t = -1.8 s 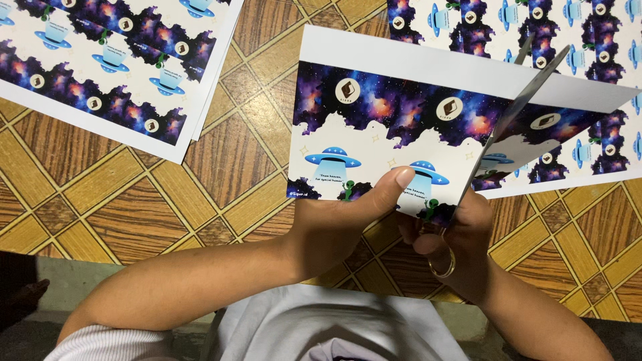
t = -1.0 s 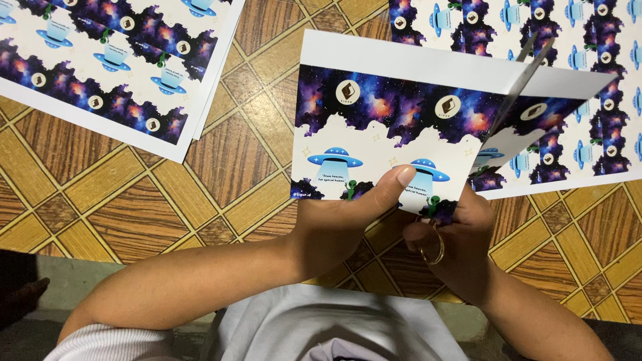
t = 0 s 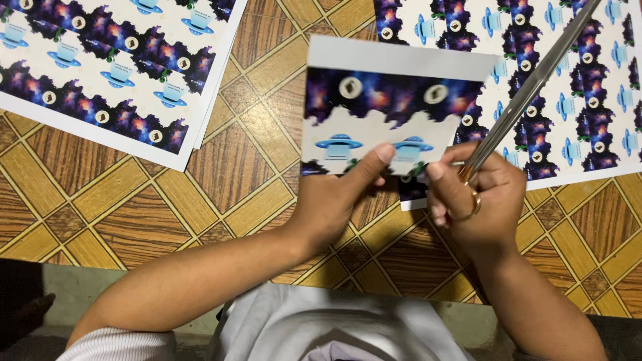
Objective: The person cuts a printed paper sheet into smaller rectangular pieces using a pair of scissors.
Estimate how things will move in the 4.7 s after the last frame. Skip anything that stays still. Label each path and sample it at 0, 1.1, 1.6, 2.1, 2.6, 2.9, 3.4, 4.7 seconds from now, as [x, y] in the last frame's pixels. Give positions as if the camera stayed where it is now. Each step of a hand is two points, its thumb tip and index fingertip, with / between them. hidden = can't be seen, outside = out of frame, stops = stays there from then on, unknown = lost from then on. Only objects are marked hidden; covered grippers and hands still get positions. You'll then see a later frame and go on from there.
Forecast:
metal scissors with gold handles: [492, 142] [417, 179] [386, 174] stops
UFO-print paper card: [346, 110] [281, 40] [336, 74] [338, 74] [337, 75] [338, 75] [338, 76] [335, 80]
UFO-print paper card: [426, 118] [379, 25] [425, 62] stops
left hand: [385, 152]/[382, 139] [312, 80]/[307, 76] [358, 115]/[356, 114] [359, 116]/[355, 116] [358, 117]/[358, 110] [358, 119]/[358, 109] [357, 119]/[355, 111] [355, 121]/[353, 112]
right hand: [430, 165]/[437, 171] [385, 262]/[385, 203] [364, 259]/[368, 210] [363, 252]/[368, 211] [375, 261]/[366, 208] [373, 260]/[369, 213] stops

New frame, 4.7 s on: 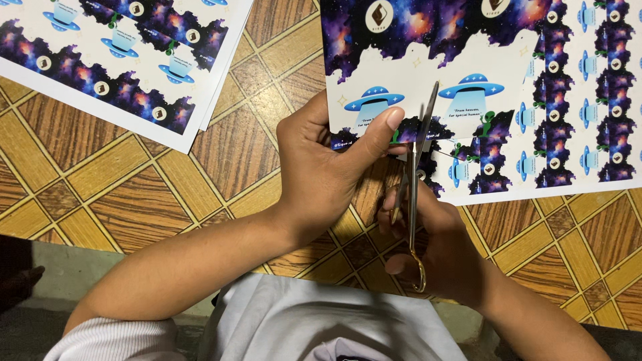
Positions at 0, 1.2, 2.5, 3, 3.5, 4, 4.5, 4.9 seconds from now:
UFO-print paper card: [376, 68] [372, 61] [354, 76] [368, 92] [367, 92] [358, 95] [367, 114] [367, 114]
UFO-print paper card: [481, 58] [476, 53] [455, 64] [469, 81] [468, 81] [455, 78] [461, 97] [461, 97]
left hand: [394, 117]/[390, 106] [391, 108]/[379, 108] [383, 88]/[336, 124] [396, 107]/[350, 138] [394, 108]/[351, 135] [386, 82]/[390, 81] [398, 101]/[400, 96] [398, 102]/[400, 97]
right hand: [393, 268]/[389, 215] [386, 258]/[392, 216] [380, 254]/[398, 226] [380, 260]/[392, 232] [379, 256]/[401, 234] [372, 249]/[401, 235] [376, 258]/[398, 233] [371, 250]/[399, 235]

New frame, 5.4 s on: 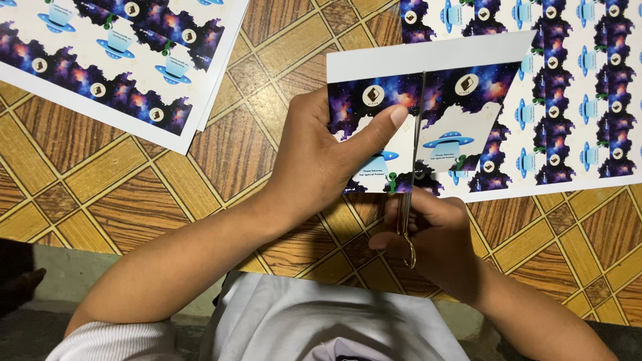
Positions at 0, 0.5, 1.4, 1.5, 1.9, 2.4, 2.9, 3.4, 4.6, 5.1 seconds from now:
metal scissors with gold handles: [413, 168] [426, 172] [425, 169] [426, 169] [416, 161] [413, 163] [415, 160] [415, 157] [492, 127] [546, 112]
UFO-print paper card: [373, 125] [388, 140] [382, 142] [383, 142] [376, 140] [371, 139] [373, 144] [374, 144] [428, 111] [422, 122]
UFO-print paper card: [463, 108] [471, 125] [469, 126] [470, 126] [456, 119] [445, 121] [446, 122] [443, 121] hidden [407, 81]
left hand: [402, 111]/[408, 107] [415, 129]/[421, 127] [412, 131]/[412, 141] [409, 129]/[413, 137] [398, 101]/[399, 108] [393, 91]/[386, 114] [396, 100]/[384, 126] [398, 101]/[389, 122] [421, 143]/[419, 111] [400, 137]/[400, 129]
right hand: [368, 244]/[397, 230] [395, 256]/[399, 231] [386, 251]/[391, 218] [386, 250]/[392, 222] [381, 242]/[387, 214] [399, 239]/[381, 217] [383, 235]/[384, 217] [382, 234]/[387, 219] [432, 158]/[434, 173] [479, 135]/[480, 144]

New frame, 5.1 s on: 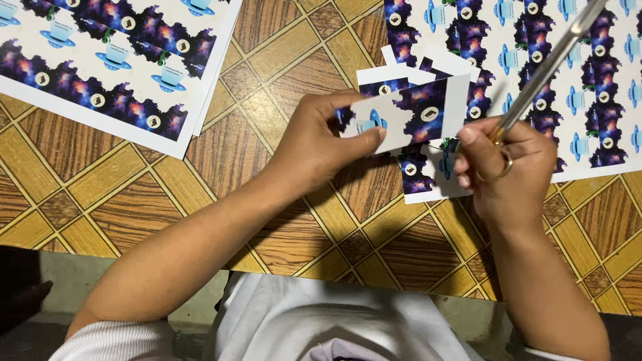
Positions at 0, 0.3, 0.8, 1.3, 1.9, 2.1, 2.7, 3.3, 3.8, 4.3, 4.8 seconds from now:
metal scissors with gold handles: [522, 102] [499, 104] [458, 107] [403, 151] [395, 158] [395, 158] [395, 155] [397, 154] [396, 153] [395, 149] [400, 154]
UFO-print paper card: [403, 116] [399, 106] [366, 86] [337, 60] [341, 82] [341, 83] [339, 83] [339, 86] [338, 86] [337, 86] [343, 94]
narrow white paper strip: hidden hidden hidden [399, 53] [413, 74] [414, 73] [411, 74] [413, 72] [412, 71] [410, 71] [416, 80]
left hand: [383, 132]/[383, 125] [384, 115]/[383, 98] [390, 112]/[384, 121] [365, 91]/[369, 102] [387, 110]/[380, 126] [384, 113]/[381, 129] [374, 110]/[381, 126] [376, 110]/[374, 124] [376, 109]/[374, 125] [374, 107]/[373, 124] [381, 117]/[370, 111]
right hand: [461, 128]/[463, 136] [445, 129]/[448, 140] [407, 152]/[413, 158] [364, 228]/[378, 195] [358, 241]/[371, 203] [357, 239]/[370, 202] [369, 234]/[372, 209] [371, 235]/[376, 211] [367, 234]/[380, 218] [360, 233]/[385, 219] [367, 230]/[385, 220]

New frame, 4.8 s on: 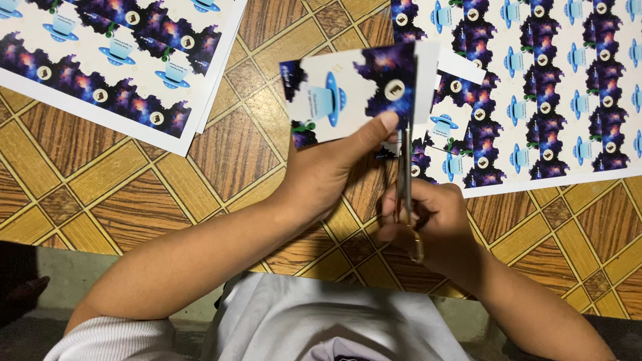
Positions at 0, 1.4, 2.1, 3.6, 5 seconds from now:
metal scissors with gold handles: [406, 155] [407, 156] [410, 154] [414, 149] [479, 128]
UFO-print paper card: [352, 95] [348, 108] [357, 115] [362, 121] [390, 130]
narrow white paper strip: [426, 82] [426, 96] [432, 105] [434, 109] hidden
left hand: [390, 119]/[378, 112] [379, 110]/[381, 108] [387, 116]/[372, 131] [391, 123]/[374, 141] [412, 142]/[408, 130]
right hand: [372, 232]/[389, 222] [375, 228]/[389, 222] [374, 223]/[389, 218] [375, 217]/[393, 216] [419, 157]/[427, 167]

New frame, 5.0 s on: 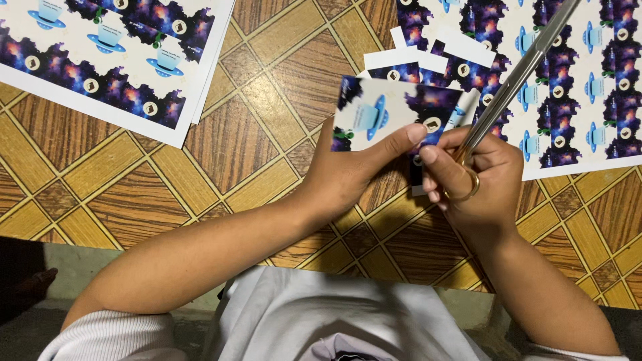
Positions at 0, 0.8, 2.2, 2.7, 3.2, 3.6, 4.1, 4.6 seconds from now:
metal scissors with gold handles: [490, 115] [587, 87] [600, 83] [526, 94] [521, 81] [469, 93] [428, 122] [415, 130]
UFO-print paper card: [393, 118] outside outside outside outside outside outside hidden
UFO-print paper card: hidden [407, 104] [524, 76] [452, 86] [437, 87] [380, 51] [352, 29] [340, 12]
narrow white paper strip: hidden [371, 91] [389, 101] [397, 106] [405, 111] [411, 115] [411, 115] hidden
left hand: [417, 131]/[413, 118] [339, 59]/[317, 16] [409, 104]/[413, 34] [423, 120]/[424, 99] [393, 97]/[423, 92] [398, 86]/[383, 83] [375, 61]/[377, 69] [360, 53]/[358, 46]
right hand: [424, 147]/[433, 157] [525, 96]/[521, 114] [526, 101]/[527, 116] [480, 130]/[465, 123] [464, 111]/[465, 127] [422, 143]/[427, 149] [395, 194]/[401, 180] [403, 183]/[391, 163]

